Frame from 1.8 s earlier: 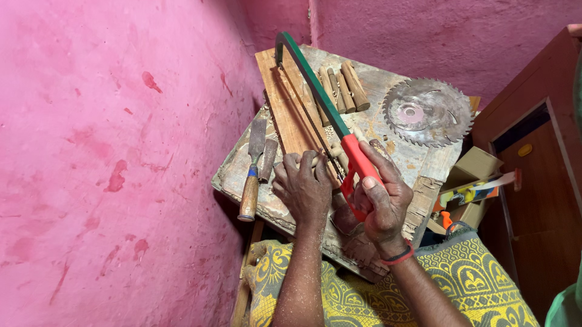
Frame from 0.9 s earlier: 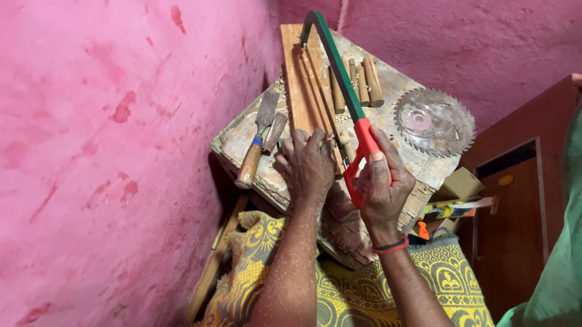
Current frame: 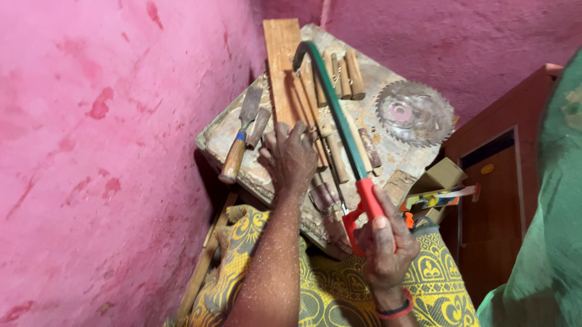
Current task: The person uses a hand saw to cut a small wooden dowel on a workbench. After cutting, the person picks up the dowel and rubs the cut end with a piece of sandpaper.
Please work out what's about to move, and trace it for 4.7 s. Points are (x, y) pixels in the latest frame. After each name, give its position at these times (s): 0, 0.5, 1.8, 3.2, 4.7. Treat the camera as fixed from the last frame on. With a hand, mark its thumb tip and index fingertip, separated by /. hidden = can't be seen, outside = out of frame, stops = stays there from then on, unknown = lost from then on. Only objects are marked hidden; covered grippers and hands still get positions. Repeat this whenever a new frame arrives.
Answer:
green hacksaw with red handle: (351, 150) (374, 113) (330, 82) (336, 112) (358, 145)
right hand: (382, 218)/(380, 188) (407, 197)/(409, 163) (352, 140)/(354, 115) (364, 171)/(365, 144) (397, 224)/(399, 189)

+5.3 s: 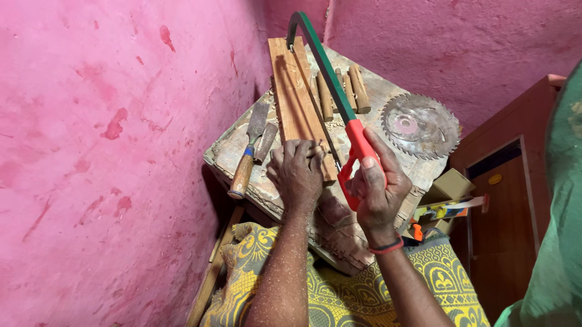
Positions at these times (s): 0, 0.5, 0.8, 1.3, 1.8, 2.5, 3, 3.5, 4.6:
green hacksaw with red handle: (340, 100) (334, 99) (332, 98) (331, 109) (354, 166) (364, 164) (381, 207) (375, 134) (336, 101)
right hand: (370, 160)/(370, 133) (361, 154)/(361, 129) (358, 151)/(358, 126) (357, 160)/(356, 137) (382, 230)/(382, 200) (402, 237)/(400, 205) (418, 293)/(420, 258) (412, 208)/(410, 175) (360, 153)/(361, 131)

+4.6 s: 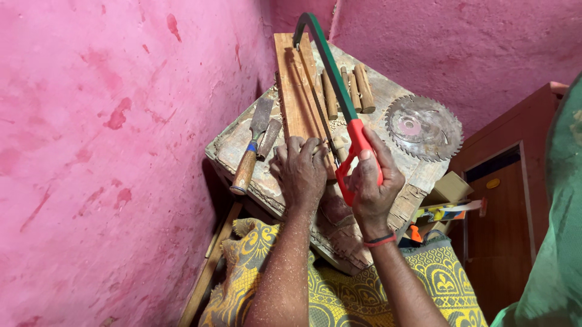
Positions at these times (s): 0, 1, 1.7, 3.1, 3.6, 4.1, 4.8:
green hacksaw with red handle: (344, 98) (355, 147) (375, 164) (402, 188) (360, 103) (345, 93) (345, 92)
right hand: (366, 151)/(368, 130) (375, 209)/(380, 182) (400, 233)/(404, 204) (439, 282)/(441, 242) (385, 161)/(387, 134) (369, 142)/(371, 120) (369, 141)/(370, 119)

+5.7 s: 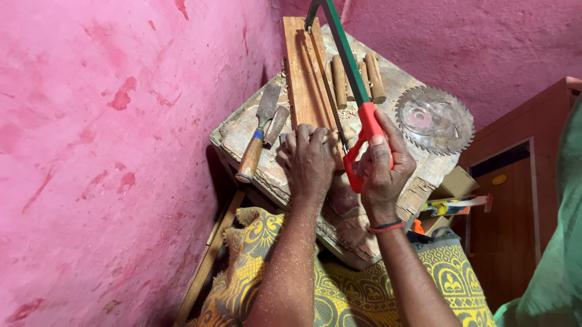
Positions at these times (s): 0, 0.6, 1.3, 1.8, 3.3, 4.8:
green hacksaw with red handle: (355, 80) (363, 115) (366, 123) (375, 146) (393, 90) (357, 67)
right hand: (378, 138)/(379, 114) (383, 178)/(388, 151) (386, 184)/(387, 157) (399, 210)/(400, 182) (427, 177)/(431, 144) (391, 133)/(384, 98)

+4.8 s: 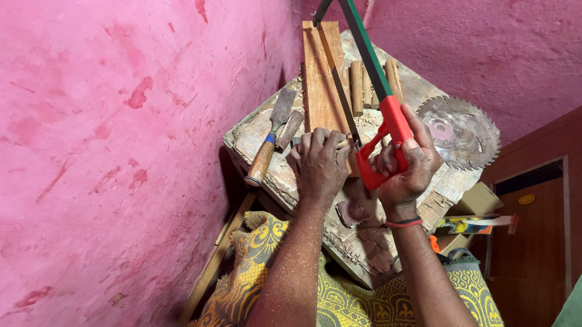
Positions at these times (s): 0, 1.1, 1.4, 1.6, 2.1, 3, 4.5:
green hacksaw with red handle: (376, 73) (373, 81) (376, 98) (377, 102) (381, 148) (395, 104) (367, 81)
left hand: (346, 153)/(340, 140) (339, 147)/(340, 136) (342, 148)/(340, 137) (338, 152)/(339, 138) (336, 146)/(338, 132) (348, 148)/(339, 140) (342, 150)/(339, 141)
right hand: (409, 143)/(403, 105) (393, 142)/(397, 118) (396, 158)/(400, 133) (395, 165)/(401, 139) (400, 219)/(408, 190) (419, 175)/(421, 146) (391, 137)/(396, 113)

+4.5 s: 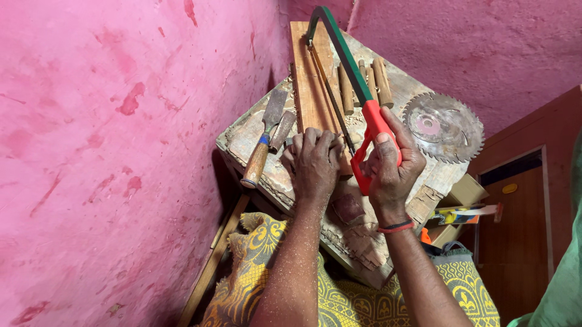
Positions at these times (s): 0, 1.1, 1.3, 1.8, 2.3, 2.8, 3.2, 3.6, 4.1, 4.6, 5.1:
green hacksaw with red handle: (357, 82) (373, 136) (375, 144) (374, 127) (383, 110) (363, 93) (359, 87) (358, 87) (355, 91) (368, 125) (381, 147)
right hand: (383, 135)/(386, 111) (396, 207)/(399, 177) (399, 215)/(403, 184) (400, 195)/(404, 166) (406, 179)/(409, 152) (389, 150)/(391, 125) (385, 141)/(386, 116) (385, 139)/(386, 114) (379, 147)/(382, 122) (391, 186)/(395, 160) (410, 221)/(414, 190)

